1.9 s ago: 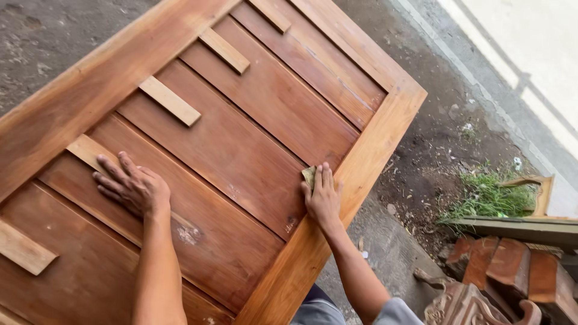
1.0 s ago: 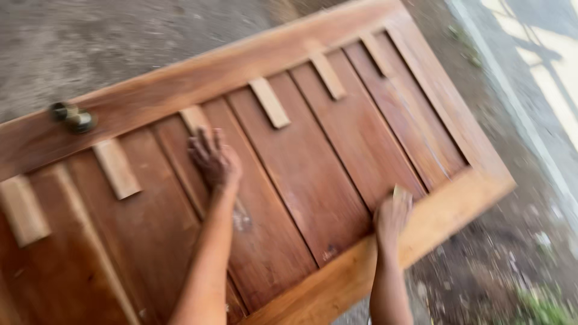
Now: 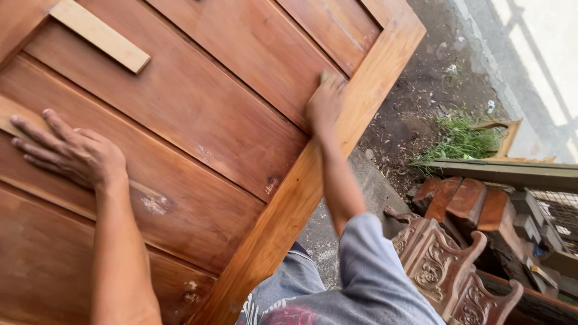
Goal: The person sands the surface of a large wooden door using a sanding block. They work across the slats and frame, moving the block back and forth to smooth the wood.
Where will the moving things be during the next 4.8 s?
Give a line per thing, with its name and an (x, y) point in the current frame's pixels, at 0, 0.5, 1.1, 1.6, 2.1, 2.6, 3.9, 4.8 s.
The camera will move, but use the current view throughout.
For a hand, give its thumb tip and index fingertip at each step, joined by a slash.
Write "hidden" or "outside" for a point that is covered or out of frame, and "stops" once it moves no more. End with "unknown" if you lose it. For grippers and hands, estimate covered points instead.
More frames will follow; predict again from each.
folded piece of sandpaper: (327, 77) (286, 124) (232, 45) (153, 24) (214, 40) (266, 54) (266, 54) (245, 35)
left hand: (69, 141)/(42, 117) (72, 141)/(43, 117) (65, 156)/(32, 127) (55, 160)/(31, 132) (58, 156)/(31, 130) (44, 159)/(15, 129) (40, 158)/(21, 138) (37, 141)/(1, 118)
right hand: (320, 96)/(328, 81) (282, 118)/(286, 96) (237, 55)/(234, 34) (180, 46)/(167, 24) (160, 16)/(151, 9) (265, 69)/(259, 51) (264, 65)/(258, 41) (245, 47)/(234, 26)

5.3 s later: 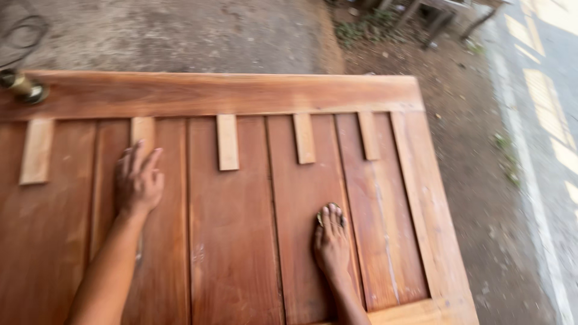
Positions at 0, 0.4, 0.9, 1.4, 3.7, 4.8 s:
folded piece of sandpaper: (327, 218) (333, 226) (334, 233) (335, 224) hidden (373, 284)
left hand: (155, 170)/(157, 149) (154, 173)/(158, 152) (247, 149)/(231, 124) (235, 155)/(230, 133) (232, 149)/(230, 125) (240, 145)/(232, 122)
right hand: (321, 224)/(327, 206) (324, 235)/(328, 216) (328, 239)/(334, 220) (329, 226)/(334, 208) (396, 289)/(412, 291) (368, 265)/(406, 276)

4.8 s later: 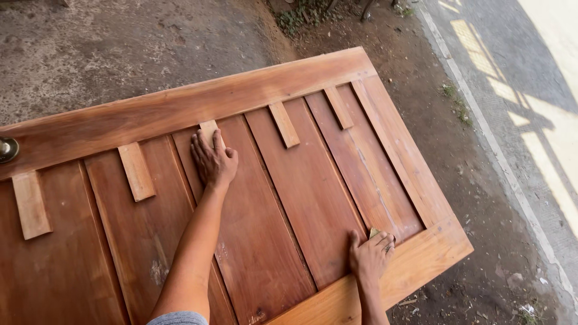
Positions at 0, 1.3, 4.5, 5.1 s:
folded piece of sandpaper: (376, 235) (367, 240) (363, 256) (276, 308)
left hand: (227, 146)/(214, 126) (227, 148)/(215, 127) (251, 193)/(245, 174) (265, 298)/(258, 275)
right hand: (368, 220)/(401, 219) (362, 225)/(394, 226) (358, 262)/(358, 259) (290, 313)/(281, 300)

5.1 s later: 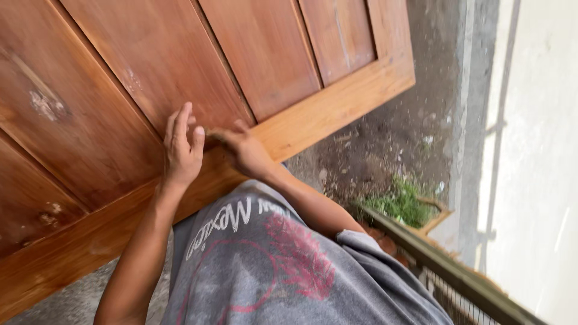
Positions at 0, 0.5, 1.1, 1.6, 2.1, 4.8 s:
folded piece of sandpaper: (215, 136) (297, 89) hidden hidden hidden outside
left hand: (200, 127)/(189, 104) (284, 85)/(281, 86) (233, 1)/outside (236, 4)/outside outside (227, 2)/outside
right hand: (230, 141)/(219, 129) (291, 87)/(294, 79) outside outside outside outside

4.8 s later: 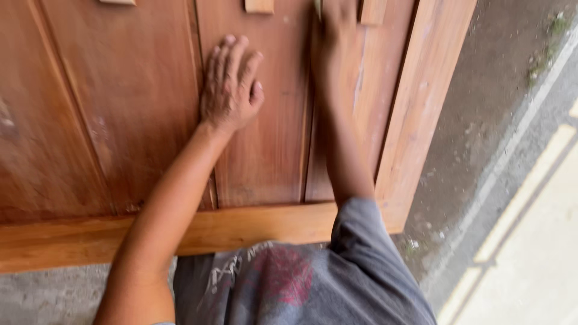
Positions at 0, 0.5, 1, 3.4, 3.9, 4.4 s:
folded piece of sandpaper: (318, 7) (313, 66) (323, 122) outside hidden hidden
left hand: (257, 80)/(258, 48) (255, 79)/(256, 53) (253, 120)/(254, 95) (122, 27)/outside (124, 29)/outside (132, 24)/outside
right hand: (321, 16)/(323, 13) (316, 98)/(319, 96) (322, 136)/(325, 129) outside outside unknown

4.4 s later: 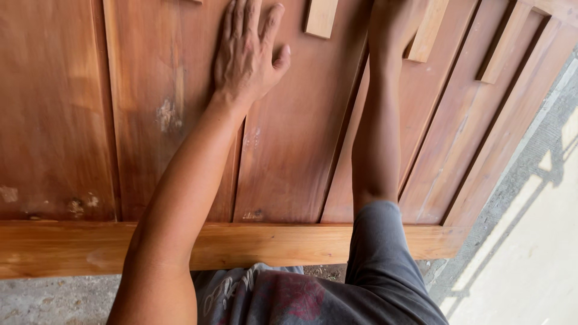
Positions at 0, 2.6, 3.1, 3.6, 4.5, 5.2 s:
folded piece of sandpaper: hidden (326, 185) (329, 179) (343, 114) (331, 188) (214, 209)

